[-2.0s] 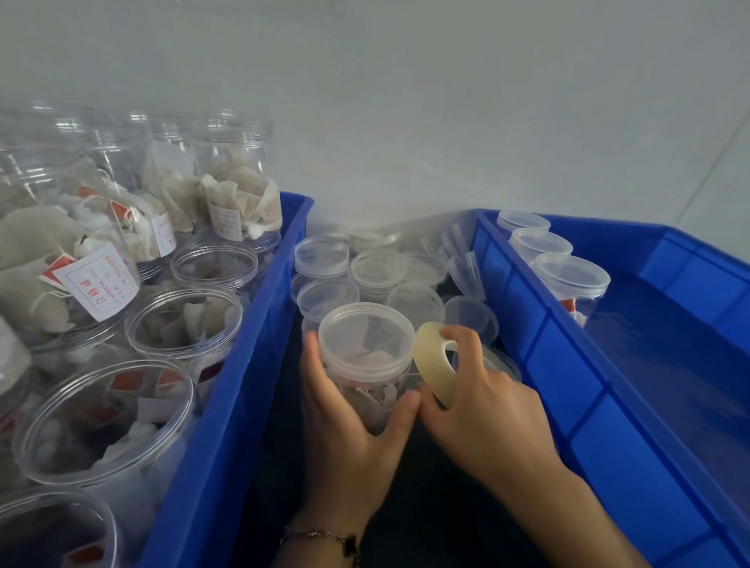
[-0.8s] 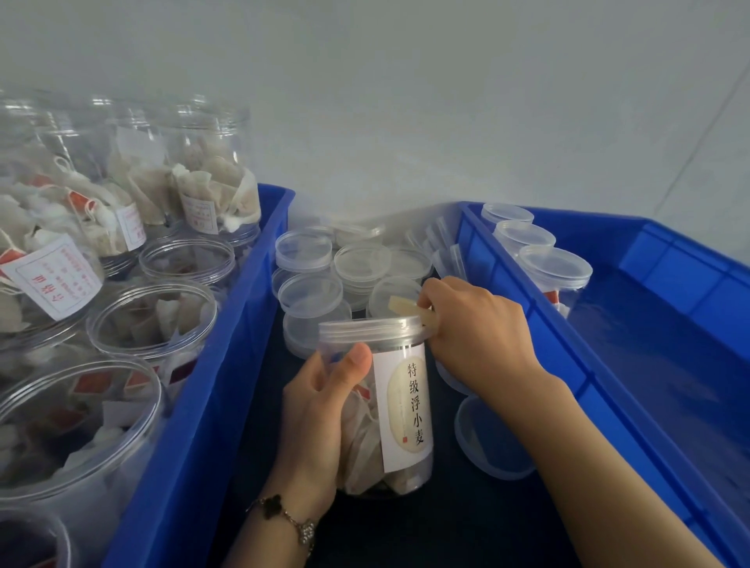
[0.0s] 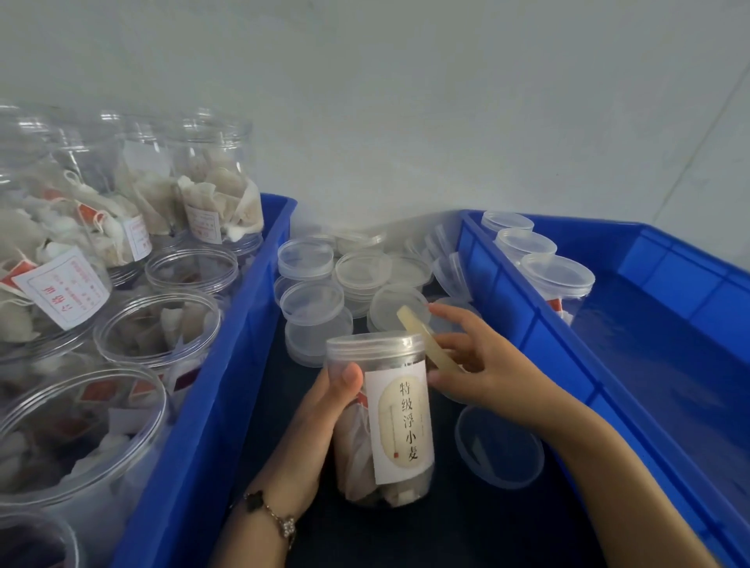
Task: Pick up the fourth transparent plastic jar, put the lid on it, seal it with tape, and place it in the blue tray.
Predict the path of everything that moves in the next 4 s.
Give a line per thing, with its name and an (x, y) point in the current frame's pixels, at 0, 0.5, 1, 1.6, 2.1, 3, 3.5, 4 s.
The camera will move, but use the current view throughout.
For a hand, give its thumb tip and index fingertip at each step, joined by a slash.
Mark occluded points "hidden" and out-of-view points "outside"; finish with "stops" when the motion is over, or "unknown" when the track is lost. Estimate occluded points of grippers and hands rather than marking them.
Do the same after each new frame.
clear plastic jar of tea bags: (382, 419) (365, 402) (371, 421) (375, 433) (387, 439) (338, 372) (343, 373) (360, 372)
roll of clear yellowish tape: (429, 342) (412, 316) (425, 315) (415, 309) (407, 338) (462, 312) (474, 320) (459, 332)
left hand: (363, 385)/(381, 351) (360, 360)/(336, 325) (374, 370)/(354, 342) (335, 384)/(385, 358) (399, 395)/(363, 308) (390, 380)/(326, 328) (392, 382)/(329, 307) (411, 343)/(362, 282)
right hand: (421, 374)/(424, 306) (412, 325)/(414, 329) (451, 358)/(444, 335) (464, 340)/(449, 325) (404, 355)/(411, 284) (396, 349)/(371, 310) (408, 348)/(402, 331) (397, 344)/(387, 302)

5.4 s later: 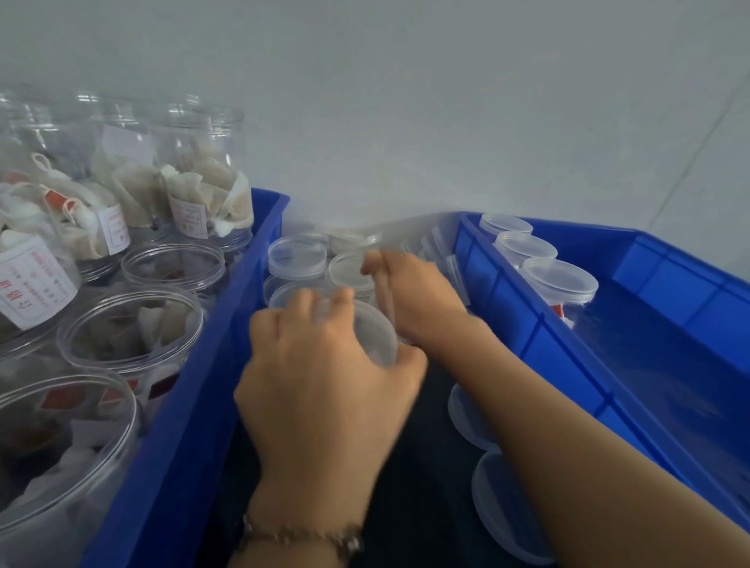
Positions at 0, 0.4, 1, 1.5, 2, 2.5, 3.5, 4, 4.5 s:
clear plastic jar of tea bags: (361, 351) (322, 347) (326, 353) (320, 347) (414, 386) (339, 383) (369, 392) (416, 316) (712, 288)
roll of clear yellowish tape: hidden (418, 288) (418, 288) (399, 281) (387, 240) (410, 331) (423, 340) stops
left hand: (406, 341)/(347, 285) (365, 332)/(302, 273) (364, 334)/(308, 278) (359, 334)/(298, 296) (479, 395)/(420, 316) (363, 345)/(313, 278) (401, 343)/(347, 267) (307, 232)/(312, 240) (519, 172)/(502, 151)
right hand: (368, 263)/(359, 282) (383, 344)/(373, 246) (377, 302)/(379, 248) (351, 274)/(348, 238) (355, 253)/(357, 208) (357, 364)/(371, 324) (358, 420)/(321, 314) (355, 362)/(426, 210) (559, 257)/(661, 133)

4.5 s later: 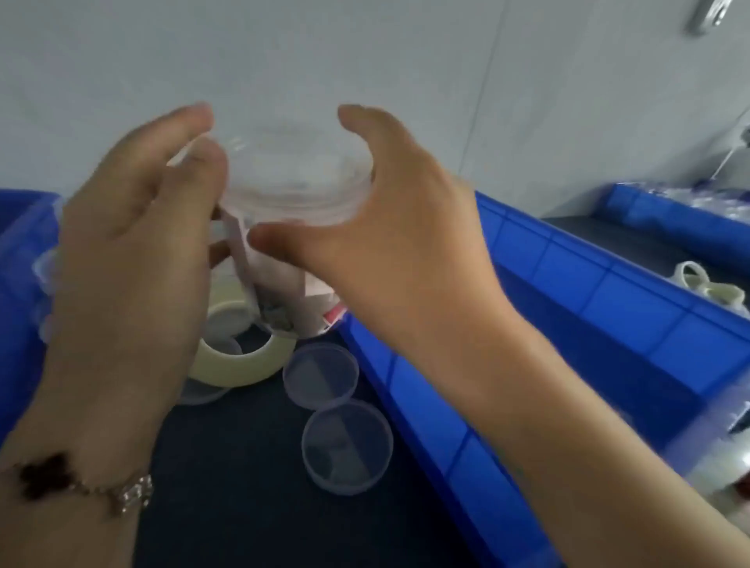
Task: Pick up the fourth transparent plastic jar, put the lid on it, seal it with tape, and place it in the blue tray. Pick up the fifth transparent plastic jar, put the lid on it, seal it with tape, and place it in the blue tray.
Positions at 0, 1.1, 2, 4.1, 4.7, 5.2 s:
clear plastic jar of tea bags: (293, 228) (414, 293) (400, 286) stops
clear plastic jar of tea bags: outside outside outside (132, 392) (151, 396) (160, 403)
round translucent plastic lid: (320, 376) (320, 376) (320, 376) (320, 376) (300, 328) (156, 345)
left hand: (218, 137)/(217, 116) (406, 284)/(389, 255) outside (201, 381)/(82, 383) (219, 393)/(89, 391) (232, 392)/(93, 393)
right hand: (239, 220)/(329, 88) (388, 305)/(411, 271) outside (249, 405)/(236, 353) (320, 293)/(301, 311) (122, 309)/(151, 275)

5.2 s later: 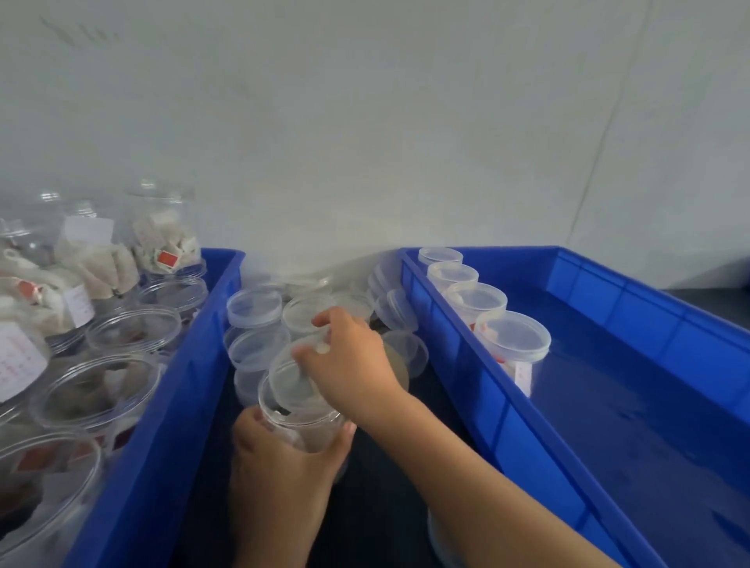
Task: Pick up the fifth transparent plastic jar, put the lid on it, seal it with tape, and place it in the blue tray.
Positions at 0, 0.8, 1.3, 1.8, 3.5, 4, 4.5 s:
roll of clear yellowish tape: (394, 369) (394, 369) (394, 369) (394, 369) (394, 369) (394, 369) (351, 386)
clear plastic jar of tea bags: (305, 422) (294, 423) (294, 427) (307, 424) hidden hidden (288, 414)
round translucent plastic lid: (305, 375) (289, 386) (291, 386) (302, 393) (285, 387) stops
left hand: (357, 423)/(260, 405) (327, 417)/(263, 398) (315, 420)/(251, 403) (351, 421)/(270, 403) unknown
right hand: (293, 345)/(309, 321) (244, 409)/(256, 354) (248, 394)/(293, 356) (257, 388)/(287, 365) (238, 403)/(245, 370) (245, 401)/(257, 367) (358, 372)/(370, 326)

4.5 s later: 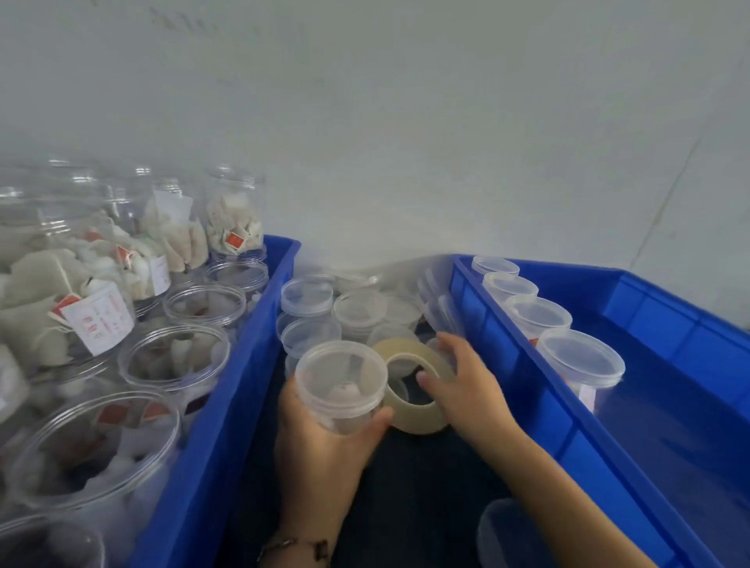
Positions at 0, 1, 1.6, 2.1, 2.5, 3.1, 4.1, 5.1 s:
roll of clear yellowish tape: (412, 384) (467, 443) (450, 438) (458, 395) (462, 385) (434, 389) (413, 380) (411, 386)
left hand: (395, 423)/(319, 365) (418, 368)/(413, 338) (349, 385)/(376, 380) (371, 392)/(343, 386) (316, 394)/(321, 397) (285, 406)/(286, 413) (286, 383)/(284, 392) (351, 399)/(284, 355)
right hand: (413, 372)/(427, 327) (435, 511)/(438, 451) (411, 513)/(428, 454) (418, 440)/(437, 412) (403, 442)/(430, 335) (384, 419)/(418, 333) (366, 411)/(401, 326) (370, 405)/(407, 331)

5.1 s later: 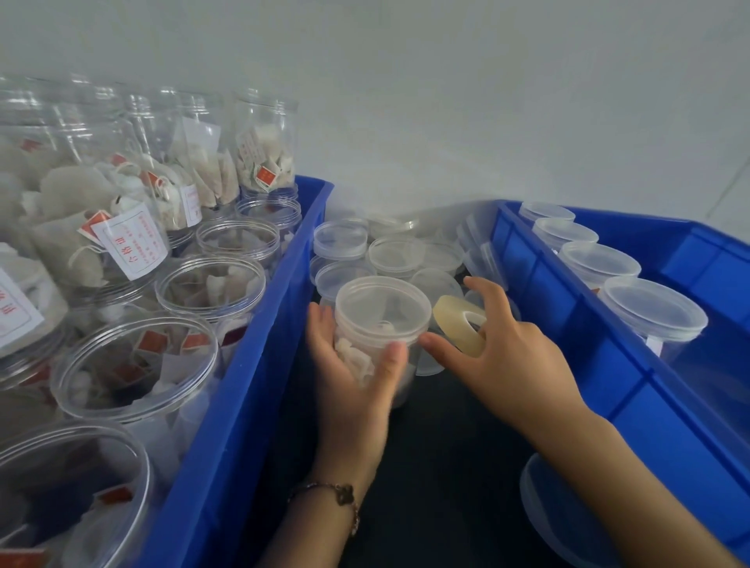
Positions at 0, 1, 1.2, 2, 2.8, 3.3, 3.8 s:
roll of clear yellowish tape: (469, 327) (447, 298) (450, 306) (466, 326) (478, 303) (481, 304) (471, 294)
clear plastic jar of tea bags: (379, 342) (411, 391) (420, 394) (399, 374) (399, 380) (422, 391) hidden
round translucent plastic lid: (382, 308) (411, 308) (421, 318) (388, 307) (397, 301) (423, 297) hidden
left hand: (400, 338)/(325, 292) (409, 335)/(408, 339) (426, 349)/(424, 340) (369, 308)/(376, 327) (436, 342)/(408, 328) (431, 342)/(434, 326) unknown
right hand: (420, 345)/(458, 272) (475, 310)/(449, 265) (453, 322)/(444, 274) (462, 338)/(463, 334) (486, 302)/(481, 299) (479, 300)/(481, 301) (487, 312)/(492, 277)

